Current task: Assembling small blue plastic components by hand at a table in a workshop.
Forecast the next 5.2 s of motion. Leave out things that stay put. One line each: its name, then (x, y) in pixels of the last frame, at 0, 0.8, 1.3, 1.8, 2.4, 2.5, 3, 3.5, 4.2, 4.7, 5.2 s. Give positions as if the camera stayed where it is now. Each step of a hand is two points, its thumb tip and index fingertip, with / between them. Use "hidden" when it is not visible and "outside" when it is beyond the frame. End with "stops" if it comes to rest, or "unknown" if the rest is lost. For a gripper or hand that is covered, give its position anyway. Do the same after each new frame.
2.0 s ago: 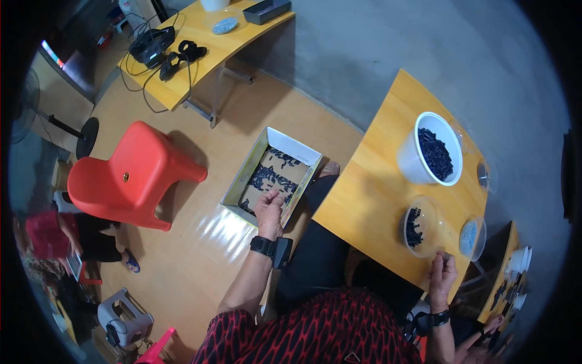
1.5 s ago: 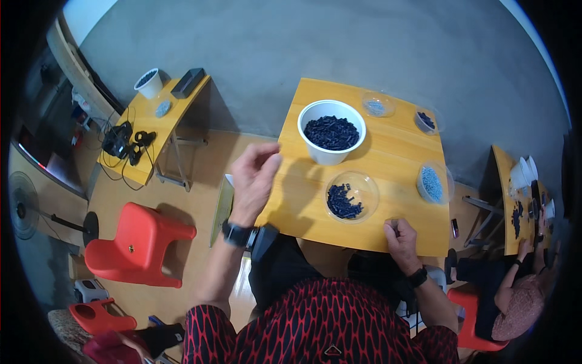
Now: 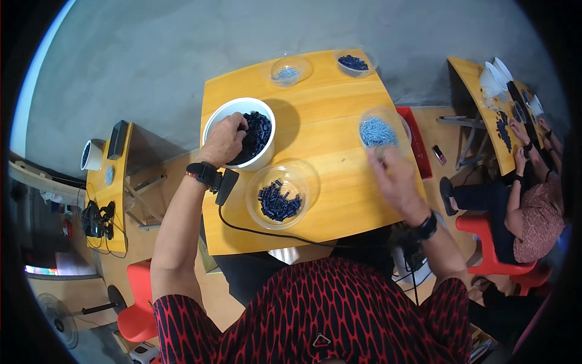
bunch of small light blue pins: hidden (383, 133) (355, 144) (328, 168) (327, 169) (327, 169) (327, 169) (326, 169) (330, 169) (326, 167) (325, 169)
left hand: (242, 133)/(243, 126) (240, 138)/(243, 130) (209, 145)/(207, 142) (267, 205)/(250, 188) (250, 205)/(240, 188) (251, 205)/(240, 186) (257, 203)/(248, 186) stops
right hand: (372, 161)/(372, 153) (387, 140)/(384, 134) (358, 148)/(354, 143) (335, 173)/(327, 165) (335, 159)/(330, 153) (327, 148)/(322, 141) (320, 151)/(308, 147) (333, 167)/(327, 164) (339, 164)/(335, 162) (337, 172)/(334, 172) (331, 175)/(329, 175)

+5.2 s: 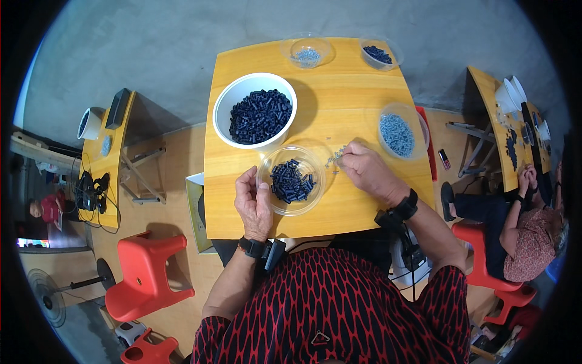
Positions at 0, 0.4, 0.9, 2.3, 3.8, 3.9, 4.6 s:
right hand: (345, 167)/(342, 166) (339, 173)/(344, 172) (346, 167)/(349, 164) (336, 169)/(334, 166) (335, 195)/(330, 193) (335, 192)/(330, 189) (339, 170)/(337, 167)

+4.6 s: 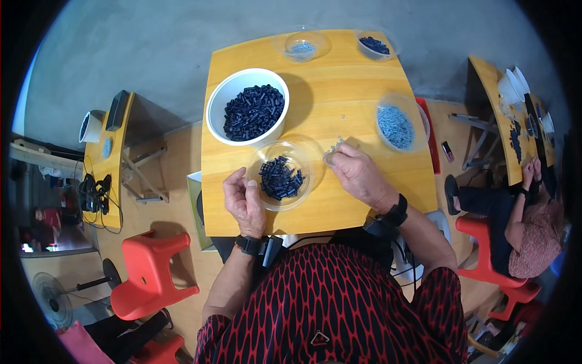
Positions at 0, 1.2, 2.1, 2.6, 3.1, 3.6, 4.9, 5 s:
left hand: (249, 181)/(243, 170) (252, 180)/(247, 170) (255, 180)/(250, 169) (253, 179)/(249, 168) (244, 182)/(238, 171) (249, 185)/(243, 175) (295, 174)/(296, 168) (301, 183)/(298, 174)
right hand: (335, 163)/(333, 161) (331, 165)/(332, 164) (329, 87)/(336, 88) (364, 168)/(361, 164) (355, 160)/(354, 155) (320, 175)/(320, 175) (347, 191)/(349, 191) (347, 192)/(348, 190)

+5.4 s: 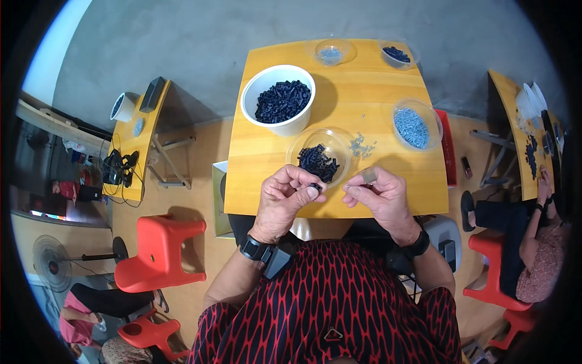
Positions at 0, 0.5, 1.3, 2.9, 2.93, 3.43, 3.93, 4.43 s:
dark blue plastic cap: (315, 187) (308, 198) (302, 194) (316, 210) (316, 210) (299, 197) (293, 195) (297, 193)
left hand: (317, 190)/(314, 181) (312, 204)/(308, 195) (300, 196)/(300, 187) (312, 211)/(310, 209) (313, 212)/(311, 209) (294, 201)/(291, 198) (288, 198)/(291, 192) (291, 195)/(295, 190)
right hand: (352, 191)/(351, 185) (328, 200)/(325, 197) (321, 198)/(319, 192) (325, 217)/(322, 212) (325, 218)/(322, 213) (330, 154)/(331, 153) (327, 154)/(326, 153) (320, 167)/(315, 163)

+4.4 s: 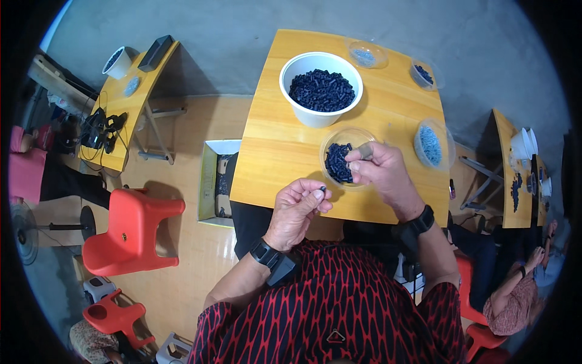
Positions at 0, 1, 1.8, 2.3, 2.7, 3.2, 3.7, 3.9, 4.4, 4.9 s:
dark blue plastic cap: (323, 189) (341, 193) (340, 195) (341, 192) (340, 198) (340, 200) (345, 202) (345, 205) hidden hidden
left hand: (316, 191)/(320, 186) (335, 197)/(339, 193) (336, 199)/(338, 194) (331, 192)/(337, 193) (331, 198)/(335, 197) (334, 202)/(339, 198) (335, 203)/(341, 201) (335, 205)/(339, 205) (336, 203)/(337, 204) (219, 180)/(220, 180)
right hand: (352, 166)/(347, 162) (349, 191)/(345, 184) (346, 196)/(343, 190) (342, 207)/(342, 183) (339, 211)/(342, 195) (348, 199)/(348, 197) (342, 217)/(346, 201) (343, 217)/(348, 204) (341, 216)/(343, 200) (397, 129)/(393, 124)

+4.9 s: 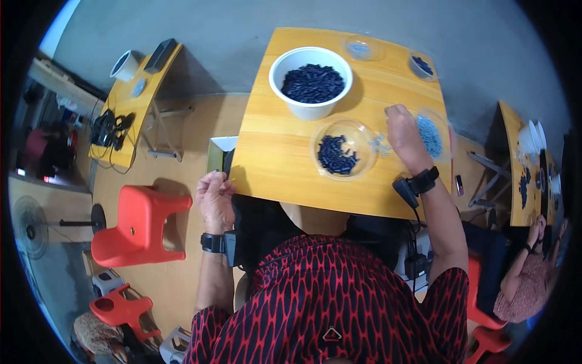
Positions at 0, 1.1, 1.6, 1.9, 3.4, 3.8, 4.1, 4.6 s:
dark blue plastic cap: hidden hidden hidden hidden (437, 170) (449, 178) (439, 183) (417, 193)
left hand: (217, 174)/(218, 174) (229, 150)/(229, 146) (328, 148)/(331, 147) (323, 145)/(327, 143) (364, 212)/(370, 209) (389, 199)/(395, 192) (400, 198)/(407, 188) (408, 195)/(421, 178)
right hand: (392, 121)/(389, 116) (382, 156)/(384, 152) (378, 198)/(379, 194) (378, 202)/(379, 199) (438, 186)/(440, 182) (450, 170)/(448, 168) (430, 182)/(434, 173) (439, 187)/(441, 184)

